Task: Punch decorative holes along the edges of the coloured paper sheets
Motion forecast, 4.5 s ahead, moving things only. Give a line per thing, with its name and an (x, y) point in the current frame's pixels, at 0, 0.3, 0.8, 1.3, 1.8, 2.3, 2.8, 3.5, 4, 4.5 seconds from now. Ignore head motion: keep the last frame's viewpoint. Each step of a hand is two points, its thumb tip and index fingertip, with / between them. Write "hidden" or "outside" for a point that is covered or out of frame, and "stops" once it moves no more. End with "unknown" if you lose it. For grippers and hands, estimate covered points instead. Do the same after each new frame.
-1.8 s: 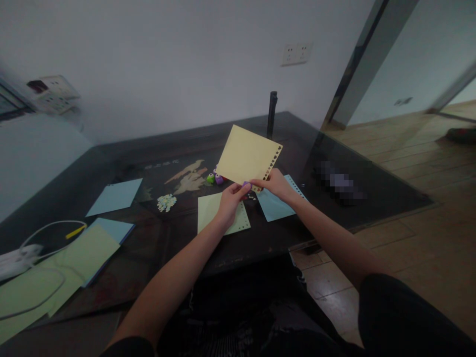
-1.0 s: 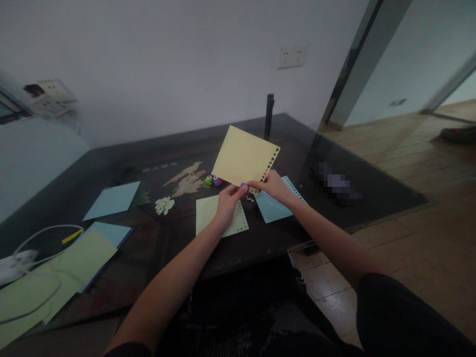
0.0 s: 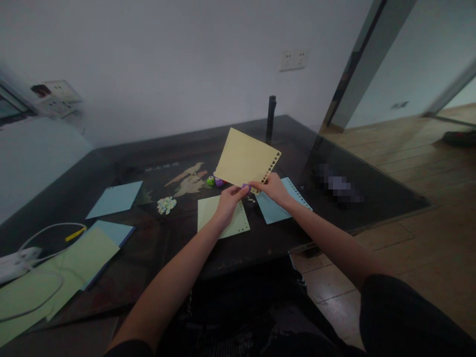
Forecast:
yellow paper sheet: (246, 161) (248, 159) (254, 157) (253, 157) (261, 150) (275, 141) (278, 139) (276, 140) (256, 160) (256, 171)
purple craft punch: (245, 188) (246, 188) (246, 193) (246, 197) (244, 190) (243, 183) (249, 175) (253, 171) hidden hidden
left hand: (250, 188)/(250, 189) (251, 189)/(252, 190) (252, 201)/(251, 188) (244, 205)/(254, 190) (248, 195)/(250, 185) (249, 187)/(249, 179) (251, 178)/(249, 174) (255, 176)/(256, 169) (227, 146)/(234, 151) (233, 161)/(234, 153)
right hand: (251, 183)/(251, 182) (251, 182)/(252, 182) (254, 178)/(254, 176) (255, 177)/(254, 177) (263, 169)/(261, 167) (273, 161)/(273, 159) (276, 159)/(275, 155) (275, 160)/(273, 157) (265, 175)/(262, 170) (268, 171)/(265, 171)

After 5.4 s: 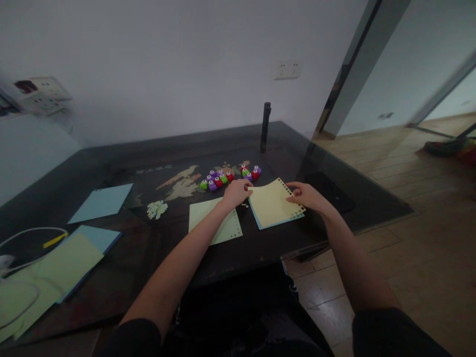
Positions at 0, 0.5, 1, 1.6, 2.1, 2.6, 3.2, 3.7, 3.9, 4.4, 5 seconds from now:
light green paper sheet: (214, 221) (214, 221) (214, 221) (214, 221) (214, 221) (214, 221) (214, 221) (214, 221) (214, 219) (215, 208) (217, 196)
left hand: (250, 192)/(253, 188) (250, 194)/(252, 190) (250, 194)/(253, 190) (250, 194)/(252, 191) (250, 195)/(252, 190) (246, 187)/(248, 186) (213, 216)/(207, 194) (211, 217)/(208, 201) (211, 217)/(206, 200) (201, 200)/(201, 195) (208, 212)/(214, 204)
right hand: (287, 201)/(284, 187) (287, 201)/(284, 188) (288, 203)/(285, 187) (288, 204)/(285, 187) (288, 203)/(285, 186) (284, 191)/(285, 191) (227, 206)/(226, 193) (229, 206)/(226, 196) (229, 202)/(229, 198) (227, 189)/(232, 189) (232, 177)/(236, 177)

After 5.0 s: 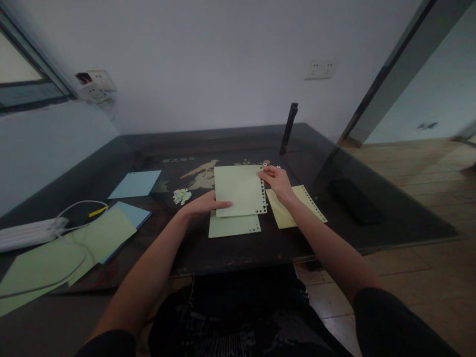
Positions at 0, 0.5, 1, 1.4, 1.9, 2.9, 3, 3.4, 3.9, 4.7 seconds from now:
light green paper sheet: (239, 190) (234, 184) (202, 163) (208, 165) (213, 165) (212, 165) (212, 165) (209, 164) (209, 165) (223, 169)
green craft punch: (245, 175) (245, 175) (245, 175) (245, 175) (245, 175) (245, 175) (245, 175) (246, 175) (246, 176) (258, 181)
left hand: (230, 204)/(235, 198) (227, 198)/(229, 193) (215, 178)/(215, 179) (220, 181)/(220, 183) (223, 184)/(223, 185) (222, 183)/(223, 185) (222, 183)/(223, 185) (220, 182)/(221, 183) (220, 182)/(221, 184) (233, 188)/(233, 192)
right hand: (256, 173)/(260, 174) (262, 167)/(260, 170) (262, 169)/(259, 175) (248, 177)/(246, 172) (246, 179)/(243, 170) (246, 176)/(243, 172) (246, 176)/(242, 172) (247, 176)/(242, 169) (247, 179)/(244, 172) (254, 186)/(254, 178)

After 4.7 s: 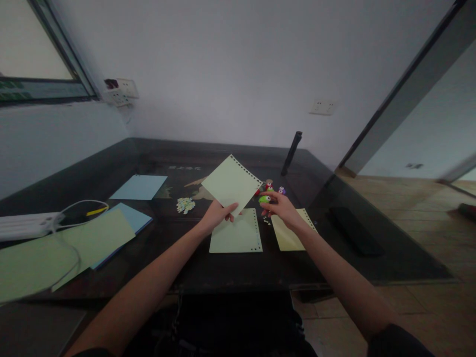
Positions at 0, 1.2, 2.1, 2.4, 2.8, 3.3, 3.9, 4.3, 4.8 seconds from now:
light green paper sheet: (232, 184) (243, 194) (247, 196) stops
green craft punch: (264, 200) (271, 209) stops
left hand: (240, 204)/(238, 207) (247, 216)/(246, 219) (248, 220)/(245, 224) (246, 220)/(241, 227) (246, 220)/(238, 229) stops
right hand: (259, 204)/(260, 196) (272, 209)/(270, 205) (269, 212)/(269, 209) stops

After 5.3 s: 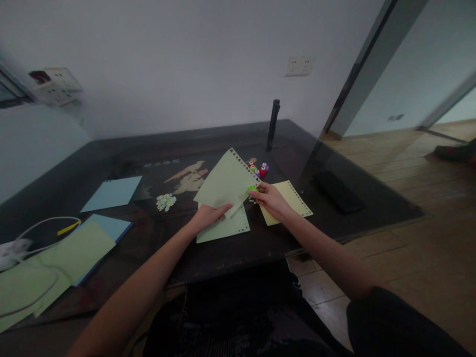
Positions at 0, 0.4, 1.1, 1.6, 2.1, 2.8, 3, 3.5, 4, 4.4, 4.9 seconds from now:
right hand: (248, 193)/(250, 188) (248, 193)/(250, 188) (248, 194)/(251, 189) (248, 194)/(251, 189) (248, 194)/(250, 189) (248, 193)/(250, 188) (248, 194)/(250, 187) (247, 193)/(249, 188) (247, 198)/(248, 190) (249, 193)/(250, 193) (253, 184)/(256, 196)

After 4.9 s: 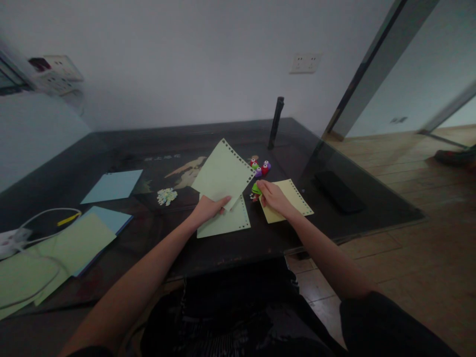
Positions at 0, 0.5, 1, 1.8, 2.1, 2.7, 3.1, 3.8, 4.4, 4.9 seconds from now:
light green paper sheet: (224, 175) (225, 174) (218, 171) (223, 170) (223, 170) (224, 170) (225, 172) (244, 178) (281, 183) (284, 197)
green craft punch: (257, 188) (255, 189) (262, 178) (265, 173) (264, 171) hidden hidden hidden hidden (267, 169)
left hand: (230, 198)/(225, 207) (231, 198)/(225, 207) (225, 193)/(226, 196) (223, 193)/(225, 203) (223, 192)/(225, 201) (223, 193)/(225, 202) (224, 192)/(226, 200) (233, 197)/(232, 199) (243, 195)/(247, 193) (262, 203)/(263, 186)
right hand: (255, 181)/(257, 193) (254, 184)/(255, 191) (262, 176)/(262, 177) (264, 173)/(264, 172) (263, 169)/(263, 169) (251, 171)/(248, 163) unknown

